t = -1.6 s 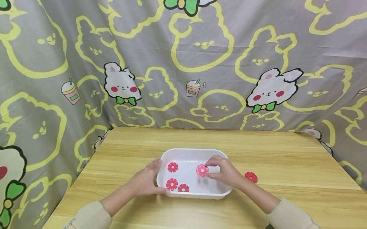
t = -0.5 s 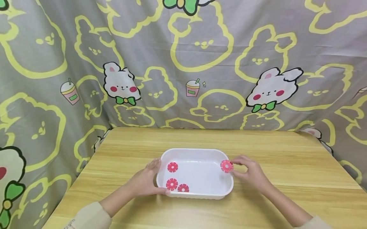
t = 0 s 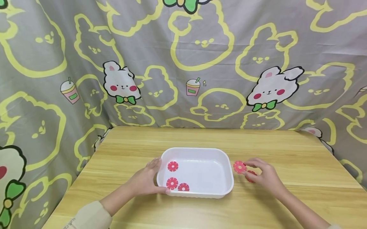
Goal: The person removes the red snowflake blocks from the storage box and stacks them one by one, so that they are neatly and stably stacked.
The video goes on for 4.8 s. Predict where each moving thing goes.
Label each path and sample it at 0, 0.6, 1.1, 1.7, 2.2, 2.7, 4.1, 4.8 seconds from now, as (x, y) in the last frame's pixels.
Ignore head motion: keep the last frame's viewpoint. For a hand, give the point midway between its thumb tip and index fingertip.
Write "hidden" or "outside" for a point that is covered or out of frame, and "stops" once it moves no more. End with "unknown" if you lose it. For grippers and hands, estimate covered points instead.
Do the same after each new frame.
red snowflake block: (240, 167) (249, 172) (250, 174) stops
right hand: (245, 170) (255, 176) (257, 178) (256, 179) (256, 180) (256, 169) (199, 171) (186, 186)

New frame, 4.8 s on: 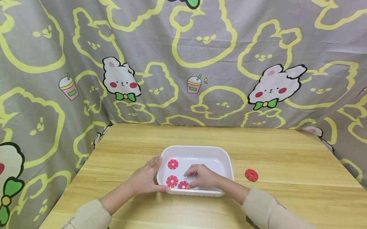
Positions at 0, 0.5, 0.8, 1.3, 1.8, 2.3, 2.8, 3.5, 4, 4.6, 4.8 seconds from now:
red snowflake block: (183, 186) (183, 185) (183, 185) (185, 184) (187, 176) (193, 172) (206, 168) (222, 167) (234, 167) (248, 169) (250, 170)
right hand: (186, 185) (185, 188) (185, 187) (186, 185) (189, 178) (195, 174) (209, 171) (226, 171) (239, 171) (253, 173) (256, 175)

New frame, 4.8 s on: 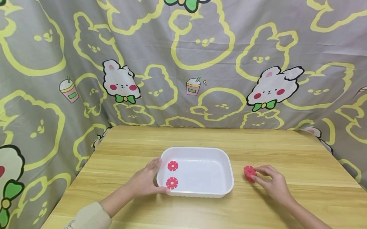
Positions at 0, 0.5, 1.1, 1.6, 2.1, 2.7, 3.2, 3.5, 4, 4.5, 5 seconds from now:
right hand: (255, 175) (256, 178) (256, 179) (256, 178) (255, 164) (233, 161) (214, 164) (204, 165) (185, 169) (173, 179) (174, 184)

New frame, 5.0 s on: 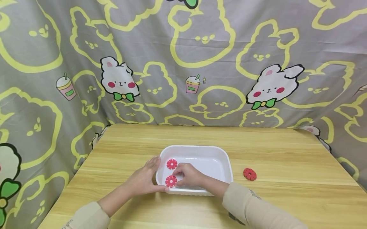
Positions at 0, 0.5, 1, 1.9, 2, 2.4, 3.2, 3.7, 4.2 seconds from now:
red snowflake block: (171, 181) (171, 181) (171, 181) (173, 181) (175, 180) (180, 177) (196, 167) (207, 166) (222, 166)
right hand: (173, 183) (174, 183) (173, 183) (175, 182) (176, 182) (182, 178) (198, 169) (211, 169) (227, 169)

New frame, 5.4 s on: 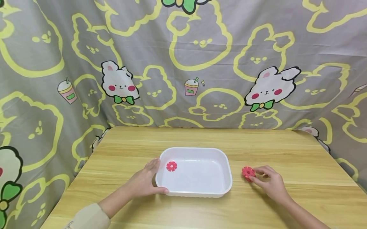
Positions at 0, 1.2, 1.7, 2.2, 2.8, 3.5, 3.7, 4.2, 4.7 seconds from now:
right hand: (253, 176) (256, 176) (250, 163) (233, 160) (213, 157) (185, 158) (180, 160) (173, 164) (173, 169)

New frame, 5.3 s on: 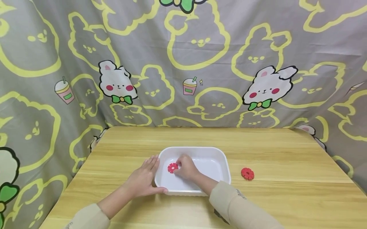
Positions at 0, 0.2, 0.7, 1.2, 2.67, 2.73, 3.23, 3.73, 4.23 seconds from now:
red snowflake block: (173, 168) (174, 169) (180, 169) (189, 165) (223, 162) (226, 163) (242, 167) (247, 171) (247, 172)
right hand: (175, 170) (176, 171) (182, 171) (192, 168) (229, 165) (231, 165) (246, 171) (252, 175) (253, 177)

